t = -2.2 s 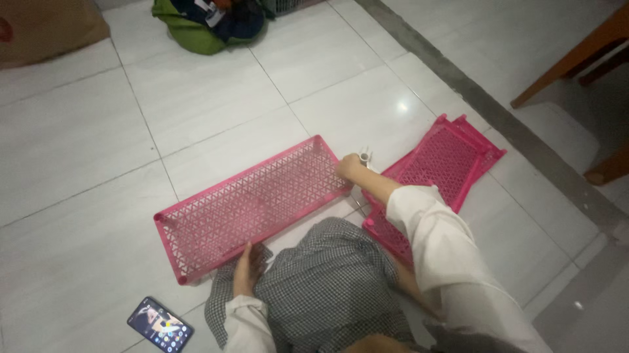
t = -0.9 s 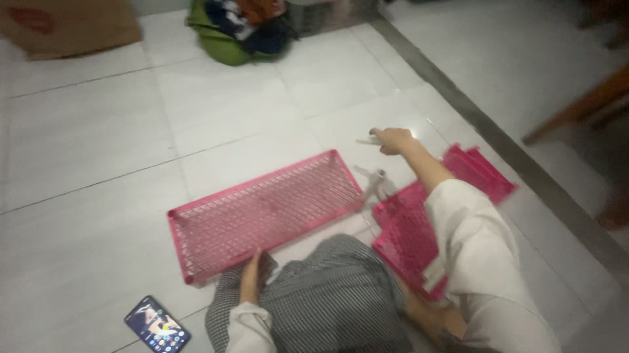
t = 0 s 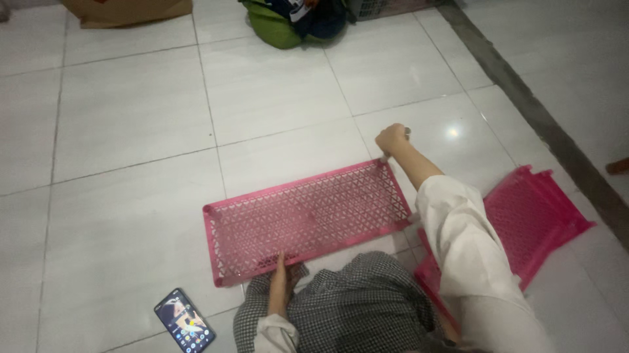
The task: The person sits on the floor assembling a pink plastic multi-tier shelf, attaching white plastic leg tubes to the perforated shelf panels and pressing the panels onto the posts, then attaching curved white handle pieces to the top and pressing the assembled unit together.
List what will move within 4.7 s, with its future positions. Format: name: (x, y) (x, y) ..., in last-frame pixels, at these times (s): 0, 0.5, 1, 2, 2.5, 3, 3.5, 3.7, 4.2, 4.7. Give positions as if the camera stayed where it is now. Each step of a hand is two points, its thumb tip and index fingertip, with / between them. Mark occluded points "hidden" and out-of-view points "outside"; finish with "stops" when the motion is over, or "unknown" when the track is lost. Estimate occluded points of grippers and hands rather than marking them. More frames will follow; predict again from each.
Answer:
pink perforated shelf panel: (307, 221) (307, 221) (303, 220) (293, 217) (306, 208) (316, 206) stops
white plastic leg tube: (391, 150) (392, 149) (391, 145) (395, 133) stops
white plastic leg tube: hidden hidden hidden (481, 285) (491, 234) (229, 261) (224, 254) (225, 250) (226, 250) (210, 254)
left hand: (280, 246)/(295, 247) (281, 243)/(296, 245) (277, 240)/(289, 241) (278, 238)/(293, 239) (283, 233)/(299, 240) (282, 227)/(287, 231) (282, 226)/(274, 229) (284, 226)/(273, 229) (289, 224)/(269, 228) (287, 227)/(253, 235)
right hand: (384, 163)/(390, 146) (397, 141)/(392, 131) (389, 133)/(390, 123) (487, 263)/(495, 265) (483, 227)/(503, 215) (236, 263)/(233, 251) (229, 252)/(234, 236) (234, 249)/(240, 216) (236, 250)/(231, 223) (215, 251)/(219, 232)

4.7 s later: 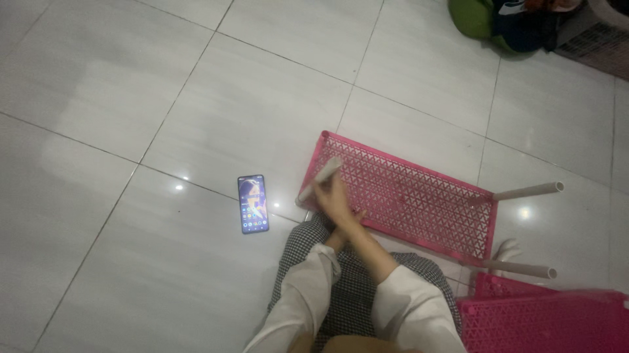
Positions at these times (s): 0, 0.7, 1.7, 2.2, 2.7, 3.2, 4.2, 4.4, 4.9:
pink perforated shelf panel: (401, 199) (402, 196) (389, 196) (389, 196) (403, 202) (390, 198) (423, 204) stops
white plastic leg tube: (319, 179) (307, 194) (312, 196) stops
white plastic leg tube: hidden hidden outside (571, 348) (364, 147) (336, 119) (333, 118) stops
left hand: (369, 200)/(333, 186) (370, 196)/(349, 185) (362, 200)/(363, 217) (358, 199)/(361, 216) (362, 206)/(371, 217) (370, 204)/(374, 221) (318, 160)/(314, 151) (322, 157)/(315, 155) (328, 159)/(321, 157)
right hand: (310, 178)/(321, 166) (306, 199)/(299, 186) outside (526, 348)/outside (372, 153)/(385, 142) (332, 118)/(333, 101) (325, 110)/(329, 98) (338, 105)/(323, 97) (330, 103)/(325, 99)

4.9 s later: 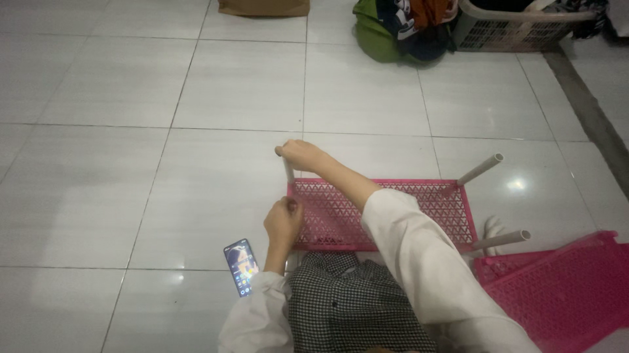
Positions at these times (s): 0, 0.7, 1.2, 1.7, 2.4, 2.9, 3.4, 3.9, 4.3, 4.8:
pink perforated shelf panel: (560, 292) (560, 292) (560, 292) (560, 292) (560, 292) (560, 292) (560, 292) outside (576, 120) (402, 175)
left hand: (300, 204)/(294, 204) (299, 205)/(293, 207) (299, 208)/(292, 210) (302, 212)/(294, 213) (295, 207)/(289, 206) (272, 185)/(258, 192) (298, 183)/(289, 181) (280, 185)/(275, 179) (259, 127)/(296, 130) (264, 180)/(279, 166)
right hand: (284, 157)/(278, 155) (281, 162)/(279, 157) (265, 153)/(278, 163) (266, 158)/(276, 162) (294, 184)/(308, 155) (521, 290)/(526, 280) (556, 344)/outside outside outside (501, 202)/(504, 193)

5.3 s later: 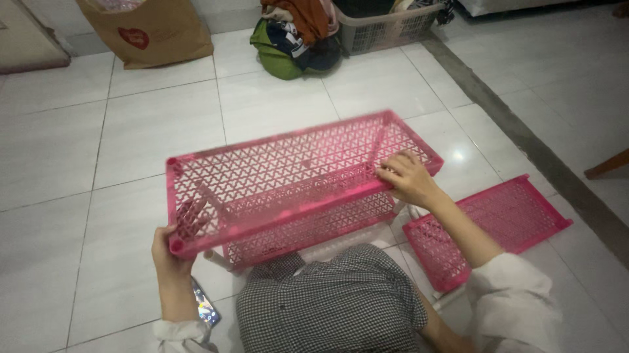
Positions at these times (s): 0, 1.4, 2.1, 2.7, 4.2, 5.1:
pink perforated shelf panel: (300, 178) (305, 183) (305, 180) (307, 182) (298, 193) (297, 194)
left hand: (172, 227)/(187, 208) (197, 218)/(206, 212) (193, 217)/(198, 204) (195, 216)/(198, 216) (192, 228)/(196, 230) (181, 235)/(182, 241)
right hand: (382, 189)/(375, 170) (405, 149)/(402, 146) (405, 148)/(403, 146) (404, 146)/(402, 145) (413, 154)/(421, 145) (488, 272)/(507, 276)

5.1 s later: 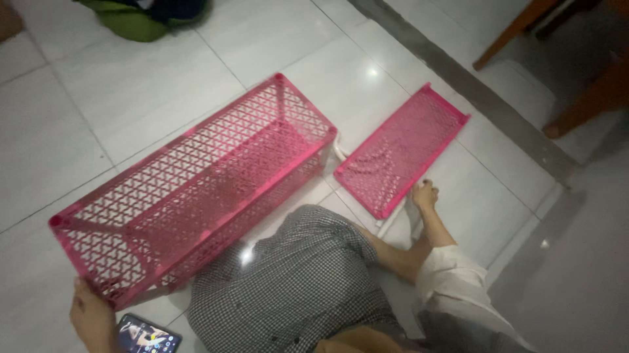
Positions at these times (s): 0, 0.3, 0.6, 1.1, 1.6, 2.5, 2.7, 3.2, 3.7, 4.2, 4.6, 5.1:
white plastic leg tube: (391, 218) (389, 221) (390, 221) (382, 101) (347, 93) (335, 97) stops
white plastic leg tube: (420, 221) (420, 221) (420, 221) (420, 221) (420, 221) (420, 221) (420, 221) (408, 195) (272, 58) (280, 51) (269, 41) (287, 28)
left hand: (78, 280)/(87, 282) (73, 282)/(88, 281) (74, 278)/(89, 277) (85, 260)/(96, 274) (90, 255)/(102, 271) (92, 255)/(107, 276) (91, 257)/(104, 279) (89, 258)/(105, 278) (102, 251)/(115, 268) (106, 251)/(120, 267) stops
right hand: (413, 179)/(428, 176) (394, 210)/(410, 208) (386, 202)/(408, 194) (384, 103)/(404, 78) (351, 89)/(362, 66) (375, 132)/(395, 102) (418, 185)/(433, 178) (402, 181)/(416, 185) (296, 63)/(300, 47) (290, 43)/(295, 17) (287, 47)/(283, 23) (286, 38)/(297, 37)

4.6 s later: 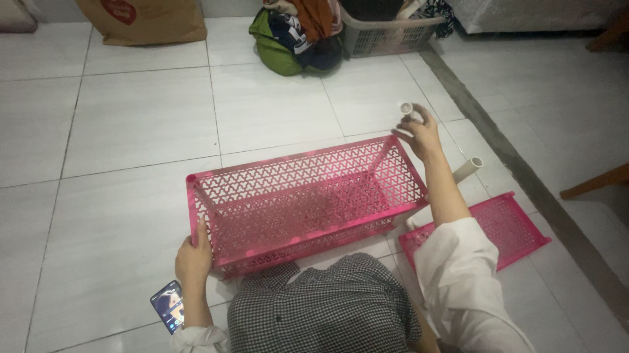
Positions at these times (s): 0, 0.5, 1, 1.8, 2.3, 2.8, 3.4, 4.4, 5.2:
pink perforated shelf panel: (501, 230) (501, 230) (501, 230) (501, 230) (501, 230) (501, 230) (501, 230) (504, 240) (492, 241)
white plastic leg tube: hidden hidden hidden hidden hidden hidden hidden (428, 296) (450, 294)
left hand: (202, 221)/(194, 239) (202, 222)/(197, 240) (201, 224)/(195, 243) (199, 225)/(193, 242) (202, 224)/(197, 241) (193, 226)/(189, 246) (175, 229)/(174, 249) (168, 234)/(166, 254) (193, 217)/(203, 233)
right hand: (405, 122)/(408, 104) (406, 115)/(412, 117) (397, 117)/(408, 118) (396, 121)/(406, 116) (394, 123)/(403, 114) (398, 128)/(413, 109) (437, 282)/(450, 274) (442, 290)/(455, 284) (448, 294)/(455, 298)

